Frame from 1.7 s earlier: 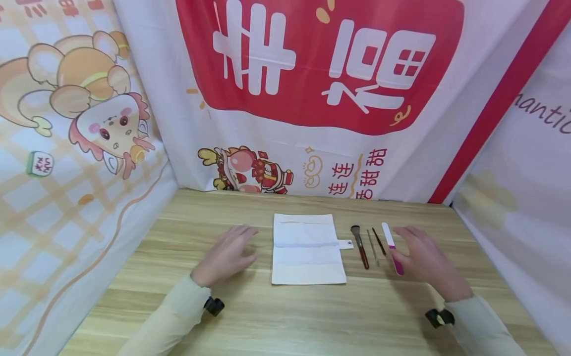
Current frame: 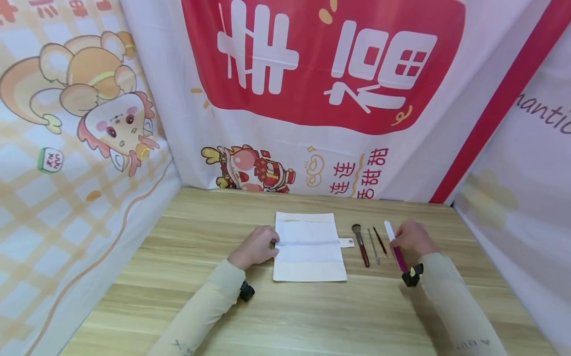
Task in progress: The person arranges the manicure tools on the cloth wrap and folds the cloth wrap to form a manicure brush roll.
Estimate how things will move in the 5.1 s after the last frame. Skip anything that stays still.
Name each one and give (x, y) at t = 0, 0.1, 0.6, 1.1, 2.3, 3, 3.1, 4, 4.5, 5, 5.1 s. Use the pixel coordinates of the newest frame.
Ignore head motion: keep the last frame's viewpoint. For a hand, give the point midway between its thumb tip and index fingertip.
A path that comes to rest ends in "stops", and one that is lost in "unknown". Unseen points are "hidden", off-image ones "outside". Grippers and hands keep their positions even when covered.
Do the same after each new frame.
pink and white nail file: (395, 246) (395, 246) (395, 246) (392, 235) (296, 208) (286, 215) (286, 218) (286, 235) (286, 236) stops
left hand: (275, 247) (275, 247) (276, 245) (278, 243) (277, 241) (276, 240) (276, 240) (276, 244) (276, 263) stops
right hand: (389, 245) (390, 245) (390, 245) (388, 234) (293, 207) (284, 215) (284, 217) (288, 228) (284, 211) (279, 217) (279, 218)

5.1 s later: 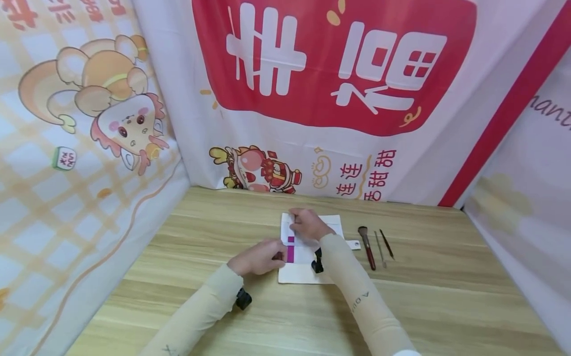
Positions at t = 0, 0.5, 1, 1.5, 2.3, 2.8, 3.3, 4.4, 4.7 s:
pink and white nail file: (291, 240) (290, 248) (290, 249) stops
dust brush with dark red handle: (368, 247) (368, 247) (368, 247) (368, 247) (368, 247) (369, 247) (364, 244) (319, 220) (311, 218)
left hand: (280, 263) (281, 263) (281, 262) (284, 258) (295, 242) stops
right hand: (285, 219) (286, 230) (283, 231) (302, 223) (358, 236) (363, 242) (362, 240) (312, 214) (307, 212)

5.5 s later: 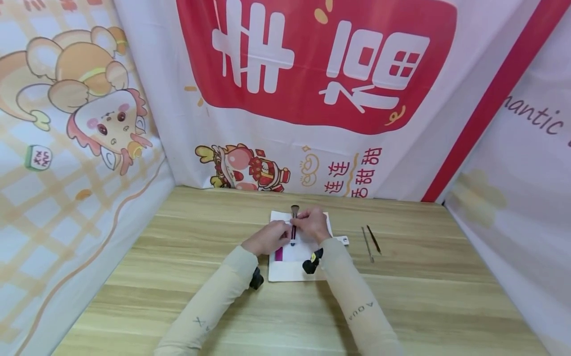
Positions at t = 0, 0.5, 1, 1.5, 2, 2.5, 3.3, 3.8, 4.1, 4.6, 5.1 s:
dust brush with dark red handle: (294, 225) (294, 232) (293, 232) (295, 240) (295, 242) (295, 242) (296, 244) (295, 252) stops
left hand: (285, 240) (286, 239) (285, 240) (285, 239) (285, 240) (283, 246) (286, 263) (286, 252) (292, 244) (299, 239) (299, 241)
right hand: (289, 221) (289, 227) (289, 220) (290, 226) (290, 229) (289, 229) (289, 230) (303, 225) (334, 222) (360, 231) (361, 239)

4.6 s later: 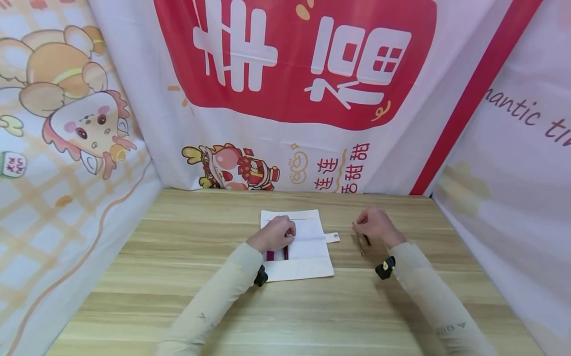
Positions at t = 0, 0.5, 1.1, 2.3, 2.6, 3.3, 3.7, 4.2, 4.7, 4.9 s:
silver metal cuticle pusher: (359, 240) (358, 241) (348, 237) (293, 219) (293, 224) (294, 230) (294, 229) (294, 236) (292, 242) (292, 243)
right hand: (350, 226) (352, 234) (344, 230) (292, 211) (292, 216) (295, 220) (294, 221) (292, 229) (291, 235) (291, 236)

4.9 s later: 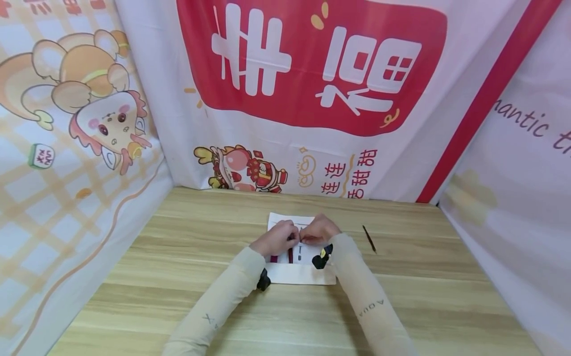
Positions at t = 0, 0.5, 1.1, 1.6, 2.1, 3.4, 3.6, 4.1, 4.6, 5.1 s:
right hand: (297, 237) (312, 232) (361, 229) (365, 233) (365, 236) (362, 236) (362, 237) (363, 234) (360, 244) (365, 245)

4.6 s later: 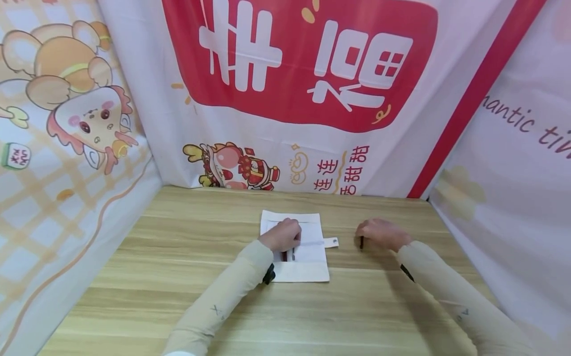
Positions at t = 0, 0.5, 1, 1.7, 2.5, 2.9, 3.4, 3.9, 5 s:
thin dark manicure tool: (361, 240) (361, 239) (350, 228) (311, 217) (303, 232) (303, 233) (303, 236) (303, 242) (303, 243)
left hand: (295, 243) (296, 243) (296, 243) (295, 240) (295, 240) (293, 240) (293, 240) (293, 241) (271, 226)
right hand: (353, 240) (358, 241) (345, 226) (307, 214) (298, 230) (299, 228) (301, 227) (299, 233) (310, 267)

